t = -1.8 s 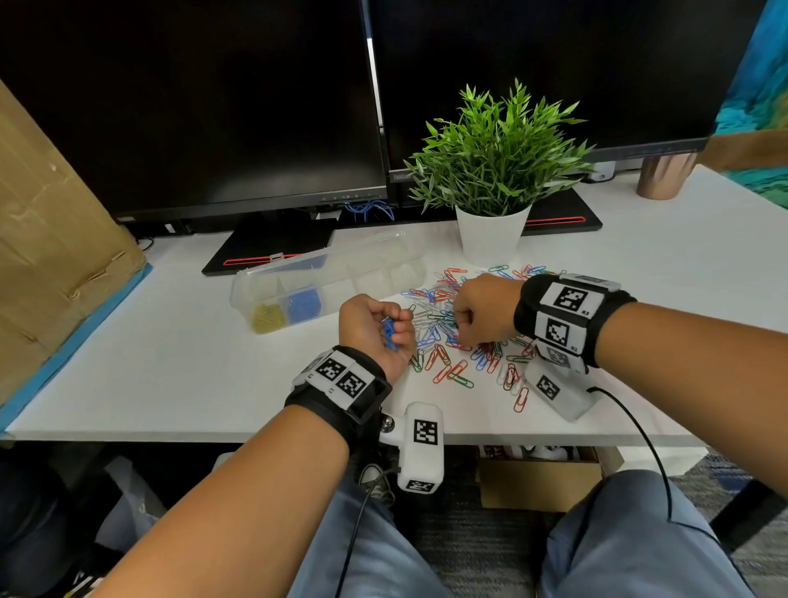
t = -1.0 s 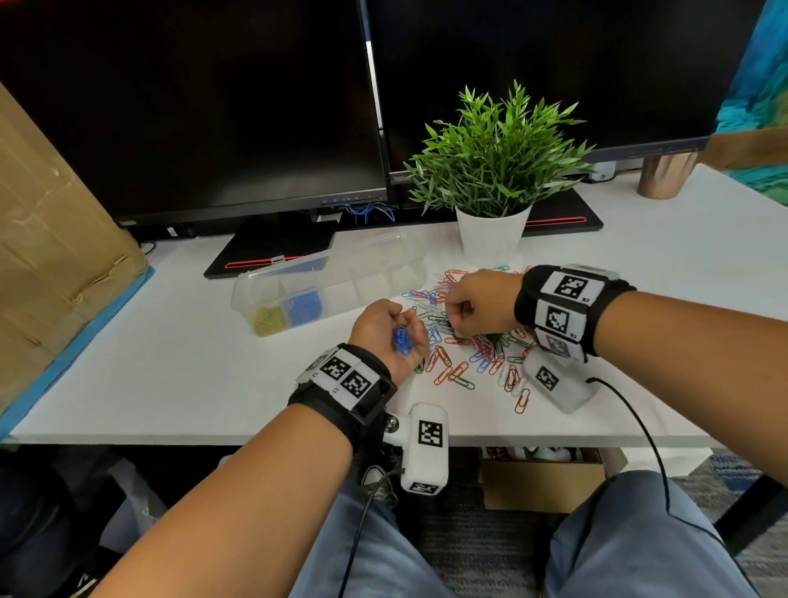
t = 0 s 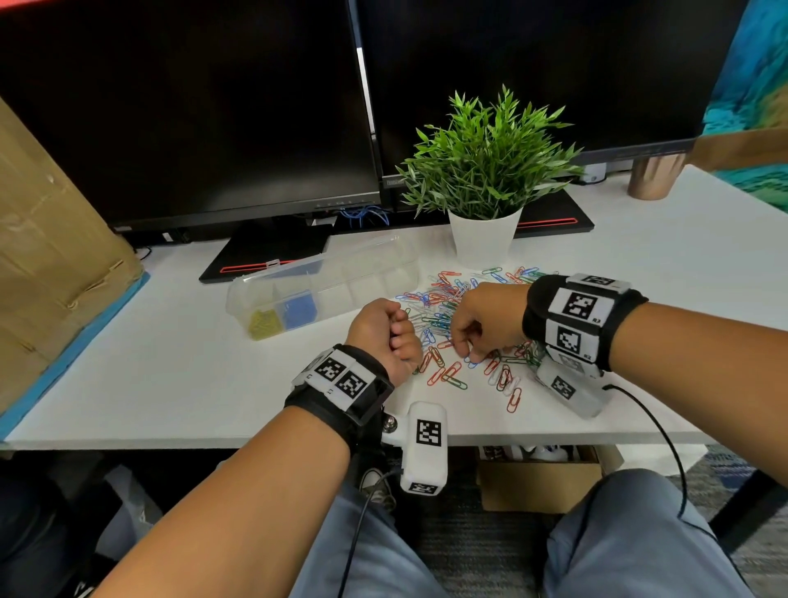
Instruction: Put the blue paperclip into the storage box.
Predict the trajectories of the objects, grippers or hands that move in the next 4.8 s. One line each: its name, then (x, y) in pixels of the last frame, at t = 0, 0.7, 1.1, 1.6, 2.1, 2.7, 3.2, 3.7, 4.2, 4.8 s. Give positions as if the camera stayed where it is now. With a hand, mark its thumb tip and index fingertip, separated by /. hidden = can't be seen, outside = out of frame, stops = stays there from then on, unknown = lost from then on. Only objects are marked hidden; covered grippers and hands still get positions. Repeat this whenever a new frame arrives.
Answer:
bunch of blue paperclips: (407, 340) (402, 344) (421, 342) (393, 338) (365, 334) (371, 335) (375, 339) (379, 339) (382, 341) (365, 342)
left hand: (403, 312)/(396, 319) (410, 316)/(413, 319) (421, 314)/(437, 315) (374, 303)/(366, 313) (373, 312)/(372, 315) (376, 314)/(378, 316) (379, 313)/(381, 316) (379, 312)/(382, 316) (379, 310)/(402, 310) (363, 317)/(382, 315)
right hand: (471, 361)/(464, 358) (469, 331)/(481, 340) (430, 302)/(429, 308) (434, 330)/(437, 337) (425, 332)/(436, 319) (435, 333)/(437, 327) (430, 327)/(440, 311) (424, 330)/(443, 318) (400, 314)/(410, 316) (424, 333)/(435, 323)

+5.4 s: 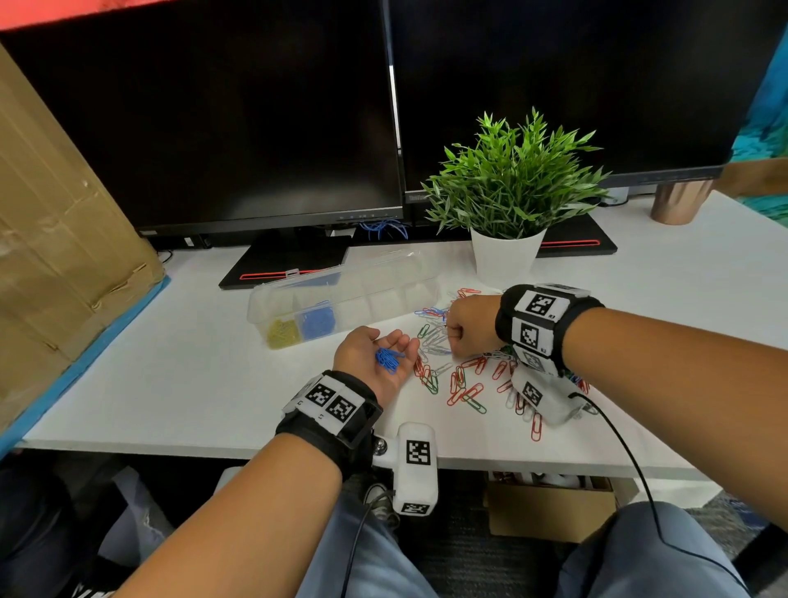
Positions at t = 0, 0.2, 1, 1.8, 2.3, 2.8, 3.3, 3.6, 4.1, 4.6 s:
right hand: (452, 348)/(464, 350) (451, 345)/(462, 346) (467, 330)/(472, 338) (463, 325)/(465, 331) (466, 342)/(473, 334) (442, 330)/(451, 331) (448, 355)/(451, 352) (441, 339)/(453, 342) (436, 291)/(436, 301) (426, 318)/(431, 315)

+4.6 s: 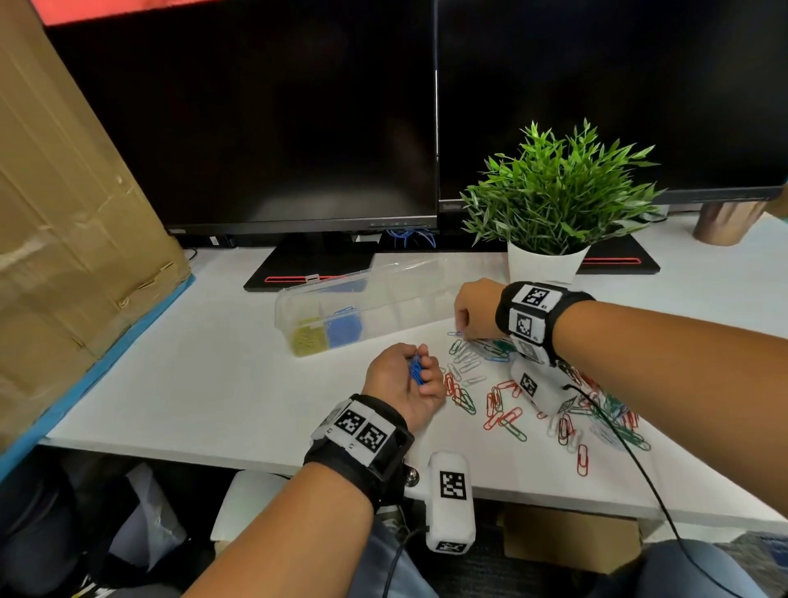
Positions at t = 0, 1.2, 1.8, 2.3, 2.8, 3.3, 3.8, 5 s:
bunch of blue paperclips: (416, 369) (424, 375) (423, 374) (426, 374) (416, 371) (417, 371) (422, 375) (334, 273)
left hand: (421, 355)/(426, 351) (423, 345)/(445, 347) (424, 353)/(439, 350) (427, 348)/(447, 347) (424, 355)/(428, 354) (422, 351)/(433, 352) (423, 350)/(440, 350) (338, 249)/(336, 255)
right hand: (459, 332)/(463, 330) (471, 341)/(476, 342) (473, 375)/(471, 364) (458, 331)/(462, 335) (493, 329)/(494, 337) (477, 341)/(484, 333) (470, 352)/(491, 348) (534, 332)/(536, 341)

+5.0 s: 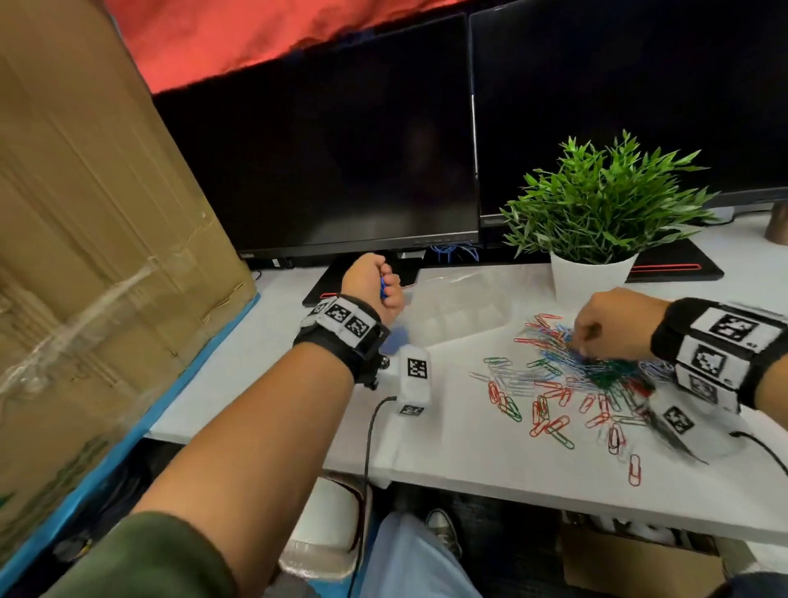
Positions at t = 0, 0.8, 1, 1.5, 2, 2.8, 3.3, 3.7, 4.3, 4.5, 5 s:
small bunch of blue paperclips: hidden hidden hidden hidden hidden (535, 363) (532, 372) (529, 378) (525, 389) stops
left hand: (386, 266)/(385, 272) (394, 287)/(408, 291) (401, 288)/(415, 290) (506, 325)/(521, 323) (517, 345)/(533, 343) (523, 341)/(548, 341) (505, 365)/(513, 362) (511, 370)/(518, 369) (521, 360)/(537, 361) (520, 360)/(539, 359) (515, 358)/(537, 358)
right hand: (580, 341)/(582, 350) (601, 335)/(598, 342) (581, 353)/(583, 348) (589, 331)/(582, 339) (581, 351)/(571, 344) (549, 342)/(545, 344) (594, 353)/(588, 365) (606, 343)/(607, 347) (612, 341)/(617, 346) (606, 338)/(611, 346) (614, 368)/(631, 363)

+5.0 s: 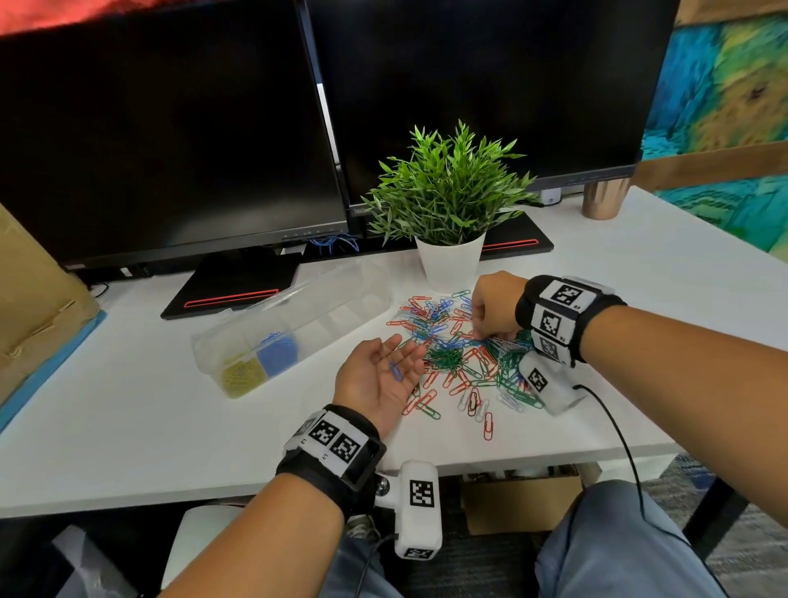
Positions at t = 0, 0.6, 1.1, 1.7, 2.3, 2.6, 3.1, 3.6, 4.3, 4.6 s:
small bunch of blue paperclips: (396, 371) (397, 367) (393, 366) (395, 368) (386, 370) (393, 373) (453, 390) (448, 376) (445, 377) (453, 373)
left hand: (385, 342)/(404, 340) (387, 340)/(409, 338) (386, 341)/(403, 338) (384, 338)/(410, 335) (390, 346)/(396, 345) (399, 351)/(406, 347) (456, 356)/(474, 350) (458, 350)/(462, 347) (450, 355)/(461, 340) (458, 345)/(476, 334)
right hand: (472, 337)/(486, 331) (407, 324)/(411, 330) (456, 331)/(452, 341) (424, 318)/(422, 323) (517, 355)/(506, 359) (524, 374)/(516, 371) (511, 330)/(510, 341) (551, 316)/(547, 325) (533, 327)/(541, 335) (524, 322)/(524, 328)

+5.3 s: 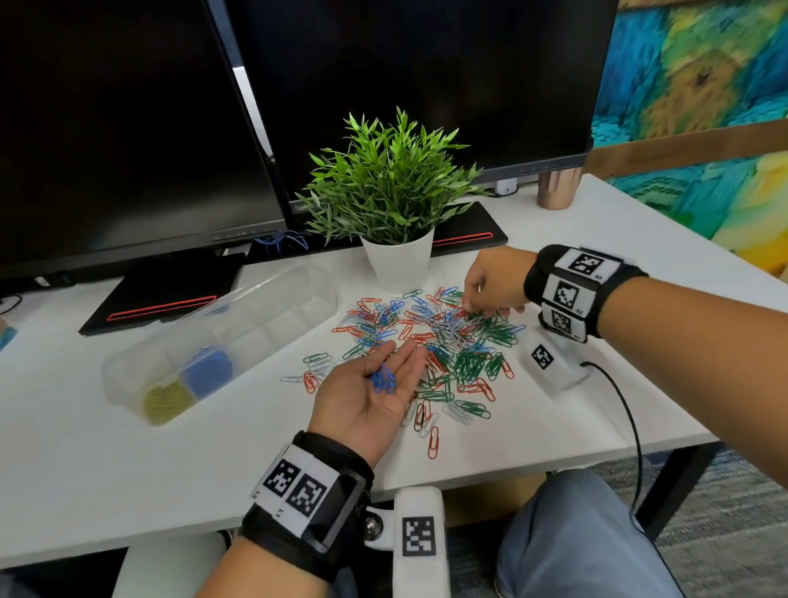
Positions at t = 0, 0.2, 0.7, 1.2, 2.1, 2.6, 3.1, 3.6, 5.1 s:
small bunch of blue paperclips: (384, 380) (379, 379) (379, 380) (393, 377) (384, 377) (383, 373) (355, 384) (357, 391) (352, 391)
left hand: (390, 354)/(407, 337) (377, 347)/(401, 338) (388, 360)/(400, 335) (401, 365)/(411, 339) (392, 364)/(406, 341) (390, 362)/(407, 338) (361, 362)/(378, 341) (364, 364)/(377, 346) (345, 360)/(367, 347)
right hand: (470, 305)/(475, 313) (456, 278)/(455, 284) (455, 297)/(453, 292) (448, 286)/(427, 298) (435, 315)/(424, 332) (389, 353)/(386, 351) (433, 342)/(445, 342) (434, 341)/(435, 342) (417, 354)/(426, 350)

